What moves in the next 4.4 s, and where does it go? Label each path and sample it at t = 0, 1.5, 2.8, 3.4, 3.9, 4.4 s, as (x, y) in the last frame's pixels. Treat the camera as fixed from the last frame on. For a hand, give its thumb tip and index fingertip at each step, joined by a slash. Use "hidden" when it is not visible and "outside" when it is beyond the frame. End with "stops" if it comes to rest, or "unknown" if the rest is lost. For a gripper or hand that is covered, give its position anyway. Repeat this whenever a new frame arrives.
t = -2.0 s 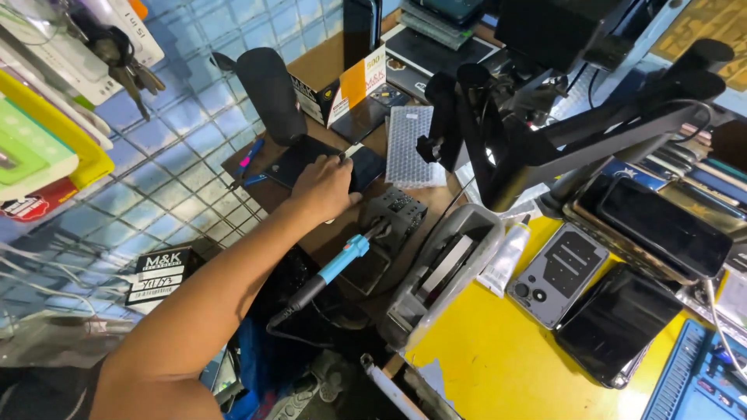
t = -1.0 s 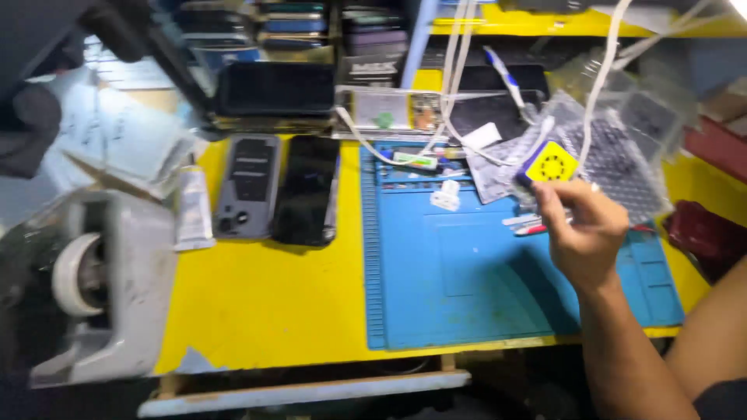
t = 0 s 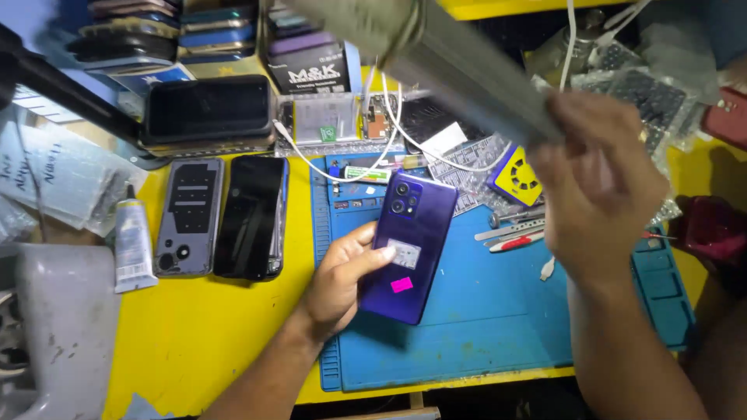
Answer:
purple smartphone with pink sticker: (409, 247) (301, 246) hidden (364, 236) (393, 262) (422, 290)
gray ribbed gooseneck lamp: (461, 64) (492, 43) stops
stack of bubble-wrap packets with handwriting: (636, 117) (636, 117) (636, 117) (636, 117) (668, 155) outside
left hand: (394, 250)/(410, 234) (235, 194)/(334, 189) outside outside outside (538, 262)/(518, 230)
right hand: (540, 157)/(567, 119) (468, 142)/(462, 136) outside (693, 122)/(699, 128) (635, 152)/(691, 119) outside

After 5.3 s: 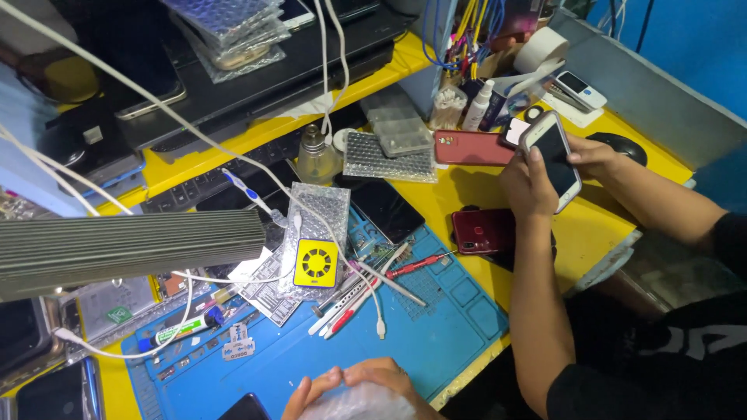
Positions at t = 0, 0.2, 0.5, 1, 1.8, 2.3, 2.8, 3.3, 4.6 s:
stack of bubble-wrap packets with handwriting: (357, 406) (358, 394) (334, 370) (324, 353) (323, 362) (369, 389) (423, 227) (378, 133) (323, 129)
small dark bubble-wrap packet: (385, 160) (385, 160) (378, 161) (382, 144) hidden hidden hidden hidden hidden
bubble-wrapped screen with small white label: (317, 228) (317, 228) (317, 228) (317, 228) (317, 228) (317, 228) (317, 228) (317, 228) (371, 160)
left hand: (432, 227)/(431, 216) (530, 151)/(541, 156) (528, 148)/(532, 137) (375, 356)/(335, 320) (372, 409)/(377, 408) (364, 386)/(345, 347) (382, 358)/(379, 324) (287, 332)/(286, 320) (250, 256)/(235, 254)
right hand: (361, 393)/(348, 381) (393, 384)/(360, 343) (416, 190)/(401, 172) (414, 156)/(412, 145) (598, 113)/(553, 128) (679, 39)/(634, 35) (449, 242)/(448, 215) (398, 129)/(408, 122) (395, 154)/(421, 124)

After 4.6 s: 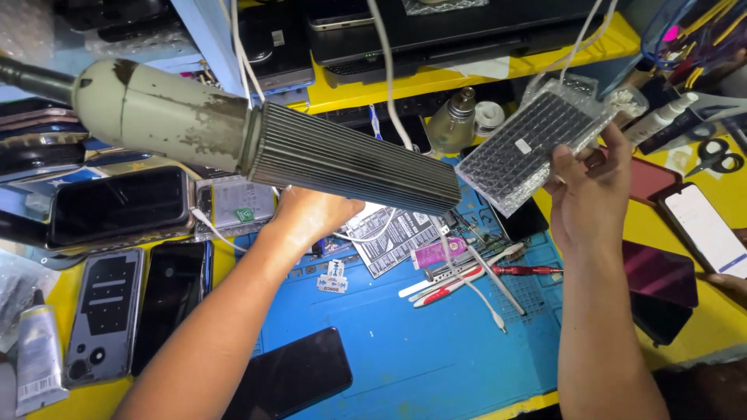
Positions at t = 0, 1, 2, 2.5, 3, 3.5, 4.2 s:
bubble-wrapped screen with small white label: (535, 146) (578, 144) (529, 159) (502, 164) (483, 168) (437, 189) (437, 189)
left hand: (365, 204)/(349, 197) (376, 167)/(367, 153) (382, 198)/(376, 177) (354, 319)/(351, 295) (295, 323)/(284, 337) (300, 297)/(307, 297) (292, 297)/(299, 295)
right hand: (563, 147)/(605, 122) (609, 158)/(662, 140) (552, 165)/(585, 133) unknown

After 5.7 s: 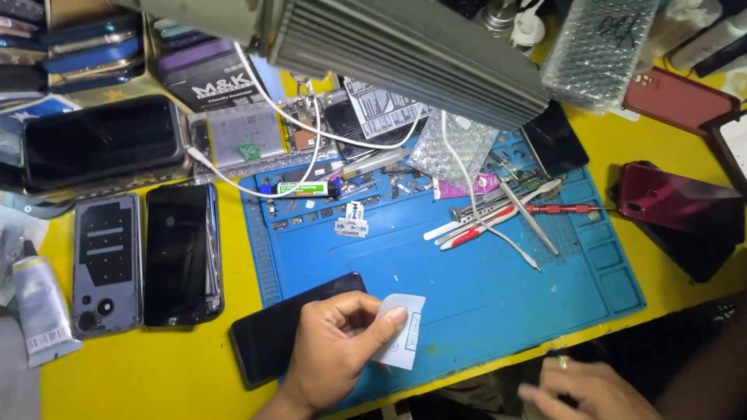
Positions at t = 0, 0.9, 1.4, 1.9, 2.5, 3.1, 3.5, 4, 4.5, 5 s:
purple smartphone with pink sticker: (284, 333) (284, 333) (284, 333) (284, 333) (310, 315) (329, 293) (332, 307) (334, 295) (340, 289) (343, 300)
gray ribbed gooseneck lamp: (373, 52) (373, 52) (373, 52) (373, 52) (373, 52) (388, 15) (377, 143) (294, 159) stops
thin white plastic pry card: (399, 331) (431, 303) (462, 329) (378, 191) (425, 190) (560, 122) (579, 216) (433, 299) (421, 309) (421, 317)
left hand: (404, 317)/(403, 327) (413, 330)/(415, 332) (425, 348)/(404, 348) outside (339, 348)/(336, 289) (291, 270)/(370, 246) (323, 273)/(361, 259) (277, 298)/(321, 275) (288, 288)/(322, 272) (309, 312)/(343, 290)
right hand: (527, 395)/(543, 402) (447, 313)/(447, 309) (472, 326)/(455, 320) (367, 202)/(368, 200) (398, 194)/(396, 183) (601, 95)/(519, 77) (521, 221)/(521, 168) (406, 301)/(409, 287) (397, 301)/(402, 293) (401, 303)/(407, 299)

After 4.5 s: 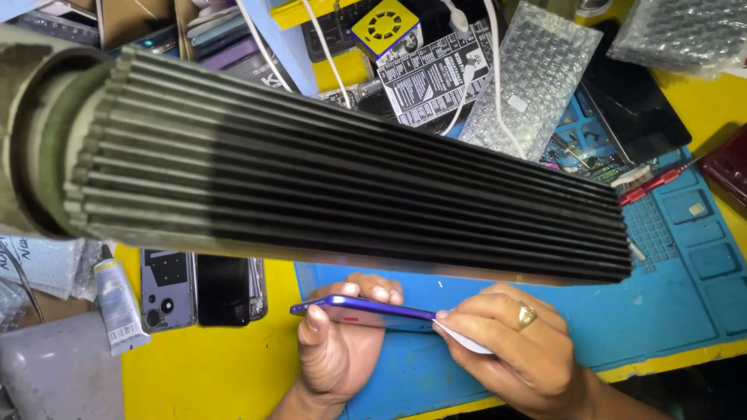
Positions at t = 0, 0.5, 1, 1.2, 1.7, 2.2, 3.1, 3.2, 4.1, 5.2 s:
purple smartphone with pink sticker: (371, 313) (372, 329) (374, 347) (375, 356) (390, 360) (412, 332) (461, 296) (463, 293) (477, 285) (478, 341)
thin white plastic pry card: (463, 338) (464, 348) (470, 357) (470, 366) (488, 371) (510, 336) (563, 311) (565, 309) (587, 294) (593, 301)
left hand: (317, 310)/(352, 294) (336, 341)/(373, 316) (357, 365)/(393, 334) (373, 373)/(408, 339) (445, 365)/(442, 323) (474, 342)/(459, 298) (510, 312)/(497, 287) (512, 308)/(498, 286) (538, 296)/(528, 284) (454, 269)/(537, 305)
right hand: (436, 326)/(441, 318) (440, 329)/(446, 326) (437, 337)/(446, 335) (439, 349)/(442, 344) (446, 353)/(453, 346) (476, 317)/(481, 313) (522, 285)/(537, 283) (525, 286)/(539, 281) (560, 290)/(558, 286) (564, 311)/(563, 301)

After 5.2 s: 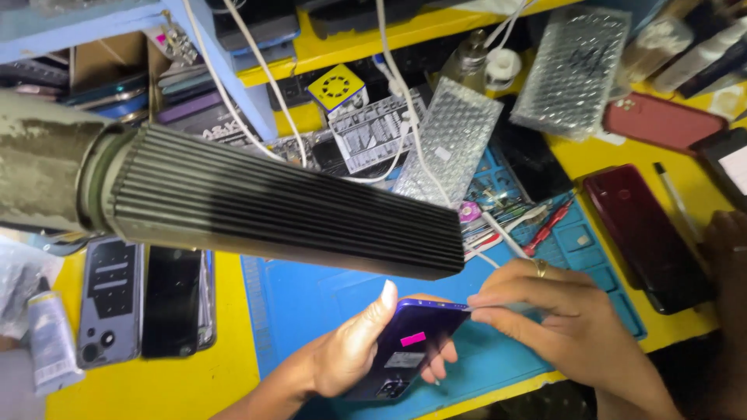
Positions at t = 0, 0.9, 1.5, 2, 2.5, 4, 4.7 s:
purple smartphone with pink sticker: (409, 348) (378, 364) (384, 364) (382, 367) (392, 368) (376, 347) (391, 403)
thin white plastic pry card: (496, 308) (459, 330) (452, 338) (450, 331) (457, 347) (448, 321) outside
left hand: (389, 285)/(460, 318) (368, 306)/(430, 342) (378, 315)/(434, 349) (372, 310)/(432, 350) (388, 319)/(437, 360) (366, 322)/(429, 335) (385, 403)/(406, 380)
right hand: (476, 318)/(474, 309) (446, 337)/(435, 323) (447, 339)/(433, 337) (439, 344)/(434, 336) (445, 350)/(433, 343) (437, 332)/(426, 325) outside/(436, 401)

